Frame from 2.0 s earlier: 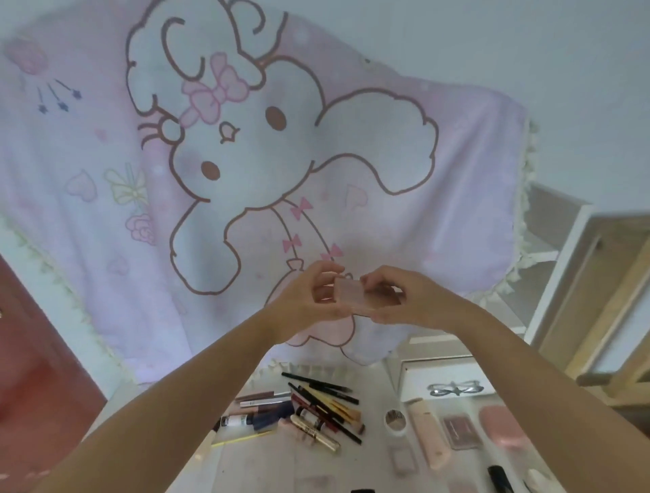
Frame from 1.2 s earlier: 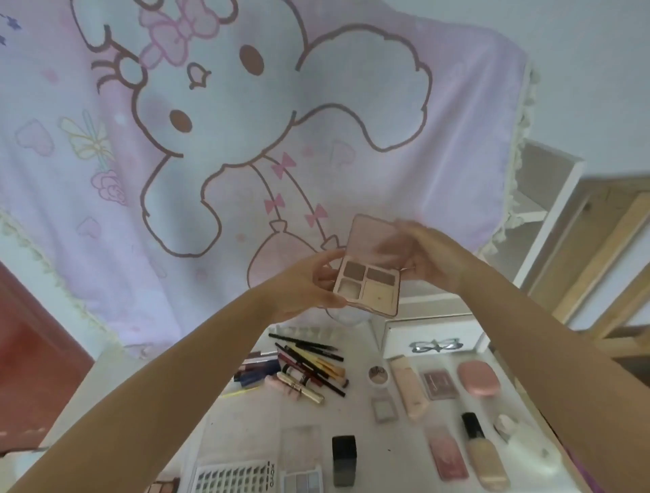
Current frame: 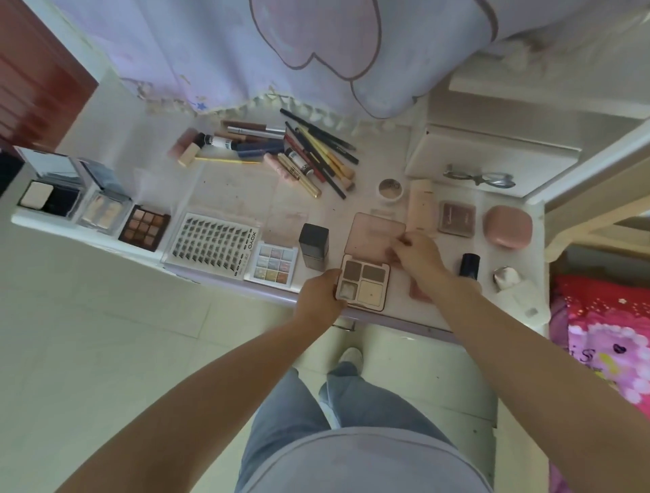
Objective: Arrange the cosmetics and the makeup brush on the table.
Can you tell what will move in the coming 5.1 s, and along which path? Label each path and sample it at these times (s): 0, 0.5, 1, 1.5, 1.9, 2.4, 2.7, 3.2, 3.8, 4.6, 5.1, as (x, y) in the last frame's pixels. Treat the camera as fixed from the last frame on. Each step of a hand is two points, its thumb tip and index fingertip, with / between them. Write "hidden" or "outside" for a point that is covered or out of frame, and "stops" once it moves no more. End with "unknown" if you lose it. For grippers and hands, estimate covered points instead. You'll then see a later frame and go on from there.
four-pan contour palette with translucent pink lid: (365, 280) (366, 283) (389, 286) stops
two-tone pink blush palette: (417, 292) (417, 292) (417, 292) (431, 272) (507, 259) (558, 406) (466, 438) (434, 318) (415, 299) stops
beige foundation bottle with round black cap: (468, 270) (468, 270) (468, 270) (468, 270) (468, 270) (468, 270) (468, 270) (468, 270) (468, 270) (623, 340) hidden
left hand: (341, 298)/(343, 274) (333, 294)/(331, 289) (338, 297)/(336, 291) (390, 296)/(383, 274) (464, 278)/(483, 226) (480, 373)/(509, 322) (413, 416)/(436, 401) (406, 335)/(409, 324) (395, 321)/(392, 319) (447, 326)/(429, 308) outside
right hand: (392, 242)/(386, 249) (406, 243)/(399, 242) (402, 271)/(429, 246) (423, 291)/(419, 262) (481, 292)/(469, 242) (560, 379)/(560, 364) (509, 336)/(487, 374) (456, 261)/(447, 277) (420, 250)/(416, 260) (494, 274)/(489, 269) outside

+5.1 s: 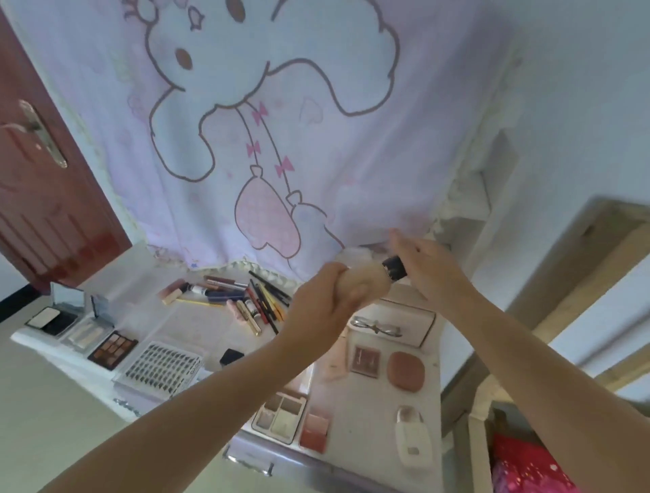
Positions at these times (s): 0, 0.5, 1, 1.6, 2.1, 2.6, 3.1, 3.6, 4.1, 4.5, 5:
beige foundation bottle with round black cap: (366, 281) (374, 230) (362, 250) (355, 252) (351, 260) (355, 299) (365, 407) (361, 422) (364, 417) stops
white oval bottle with silver cap: (412, 438) (412, 438) (412, 438) (412, 438) (412, 438) (412, 438) (412, 438) (414, 444) (423, 447) (422, 402) (421, 346)
left hand: (369, 274)/(354, 273) (360, 222)/(369, 243) (361, 256)/(355, 235) (349, 262)/(338, 237) (339, 293)/(336, 252) (353, 312)/(340, 300) (364, 416)/(367, 404) (360, 432)/(361, 411) (368, 448)/(347, 395) (421, 426)/(407, 380) (414, 350)/(403, 327)
right hand: (390, 231)/(397, 263) (424, 182)/(418, 224) (391, 244)/(386, 216) (390, 260)/(383, 235) (381, 258)/(378, 231) (382, 301)/(385, 272) (400, 443)/(421, 421) (397, 430)/(420, 418) (418, 438)/(424, 427) (435, 372)/(436, 391) (451, 322)/(448, 337)

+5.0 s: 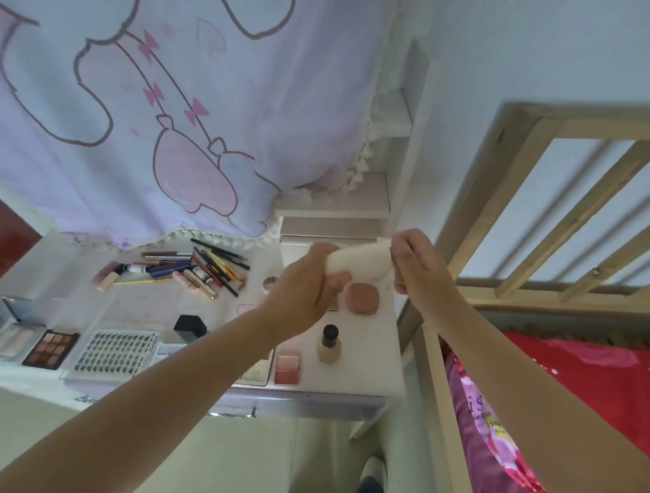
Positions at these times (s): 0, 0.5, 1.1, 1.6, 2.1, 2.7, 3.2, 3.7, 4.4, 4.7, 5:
white oval bottle with silver cap: (362, 263) (354, 260) (328, 279) (317, 277) (337, 329) (377, 349) (366, 343) stops
rounded pink cushion compact: (362, 298) (362, 298) (362, 298) (362, 298) (362, 298) (362, 298) (362, 298) (360, 300) (390, 260) (399, 243) (384, 225)
left hand: (352, 265)/(343, 251) (321, 236)/(346, 264) (308, 255)/(329, 276) (306, 271)/(321, 273) (326, 343)/(329, 327) (342, 389)/(335, 375) (329, 391)/(330, 369) (329, 399)/(325, 373) (389, 282)/(352, 245) (395, 271)/(383, 232) (393, 237)/(367, 220)
right hand: (385, 234)/(383, 248) (394, 217)/(379, 222) (362, 275)/(355, 266) (357, 248)/(342, 252) (353, 323)/(342, 276) (376, 365)/(370, 328) (370, 354)/(361, 324) (363, 321)/(360, 291) (395, 282)/(377, 249) (407, 263)/(397, 228) (399, 247)/(377, 209)

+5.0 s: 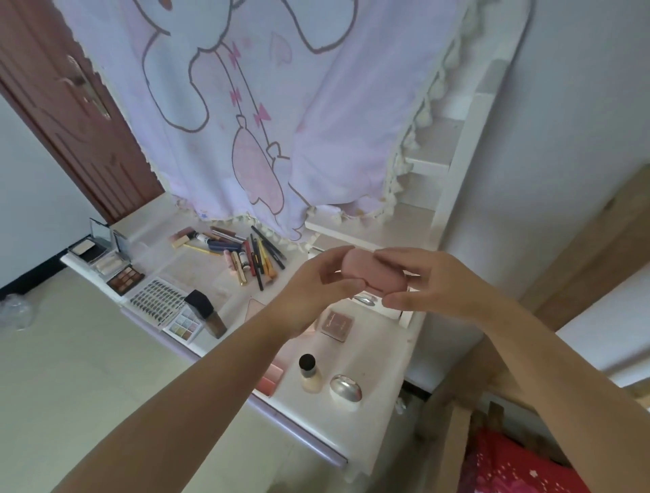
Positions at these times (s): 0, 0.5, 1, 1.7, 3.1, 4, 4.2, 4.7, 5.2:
rounded pink cushion compact: (373, 271) (361, 271) (354, 276) (350, 293) (364, 351) (346, 340) stops
small clear square eyeshadow quad: (336, 325) (336, 325) (336, 325) (336, 325) (336, 325) (336, 325) (328, 317) (306, 232) (286, 200)
left hand: (366, 290)/(365, 259) (355, 295)/(356, 258) (353, 313)/(347, 261) (342, 304)/(351, 272) (293, 330)/(293, 322) (284, 303)/(293, 288) (278, 287)/(290, 276) (295, 248)/(318, 221) (273, 216)/(294, 187)
right hand: (378, 303)/(363, 251) (369, 297)/(352, 258) (359, 304)/(346, 263) (383, 241)/(361, 253) (383, 330)/(384, 341) (329, 337)/(331, 317) (321, 325)/(326, 311) (284, 247)/(299, 220) (273, 219)/(273, 190)

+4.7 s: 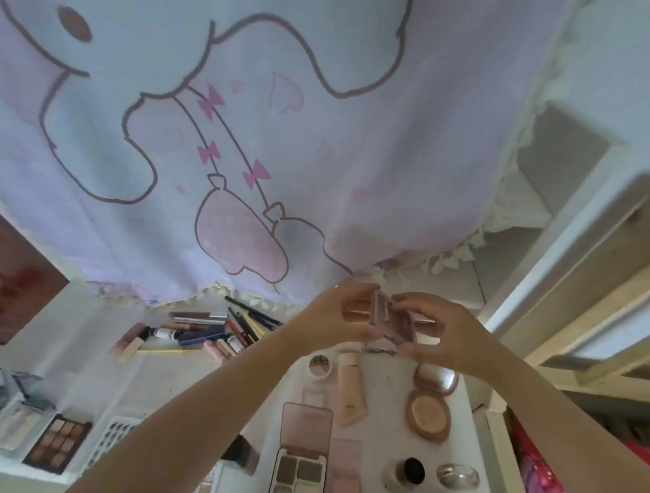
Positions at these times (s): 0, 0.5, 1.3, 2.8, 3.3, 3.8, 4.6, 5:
small clear square eyeshadow quad: (392, 318) (378, 292) (382, 271) (374, 277) (379, 293) (388, 310) (391, 310) (394, 324)
left hand: (382, 341)/(392, 297) (360, 315)/(374, 269) (366, 272)/(368, 258) (376, 291)/(368, 267) (361, 303)/(371, 277) (374, 318)/(380, 279) (377, 316)/(375, 289) (365, 304)/(379, 317)
right hand: (396, 355)/(384, 308) (380, 326)/(374, 288) (384, 285)/(383, 264) (392, 276)/(391, 271) (390, 322)/(386, 294) (399, 289)/(384, 291) (410, 288)/(400, 298) (415, 287)/(408, 312)

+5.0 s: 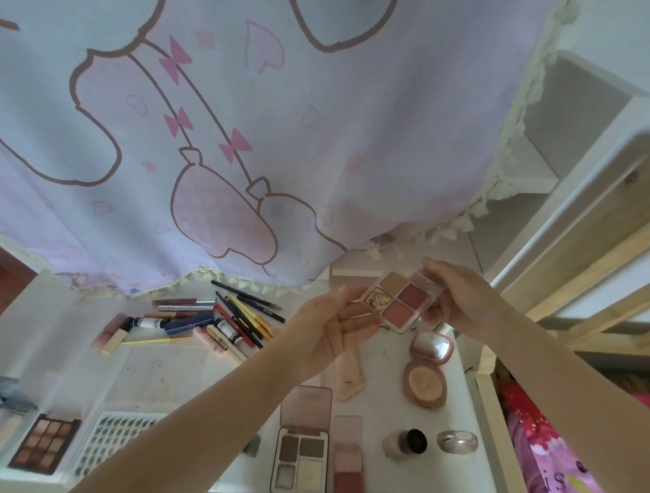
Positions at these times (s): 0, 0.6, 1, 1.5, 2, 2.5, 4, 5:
small clear square eyeshadow quad: (396, 302) (380, 352) (384, 386) (381, 378) stops
peach cosmetic tube: (348, 372) (348, 372) (348, 372) (348, 372) (348, 372) (355, 383) (342, 303) (334, 337)
left hand: (366, 283)/(380, 296) (332, 327)/(335, 333) (303, 331)/(294, 343) (279, 341)/(280, 337) (268, 345)/(277, 337) (266, 351)/(276, 343) (341, 305)/(344, 318) (325, 337)/(331, 328)
right hand: (414, 262)/(409, 288) (396, 316)/(392, 330) (397, 351)/(397, 358) (395, 345)/(383, 325) (333, 356)/(344, 326) (345, 364)/(351, 355) (364, 261)/(361, 279) (372, 314)/(362, 315)

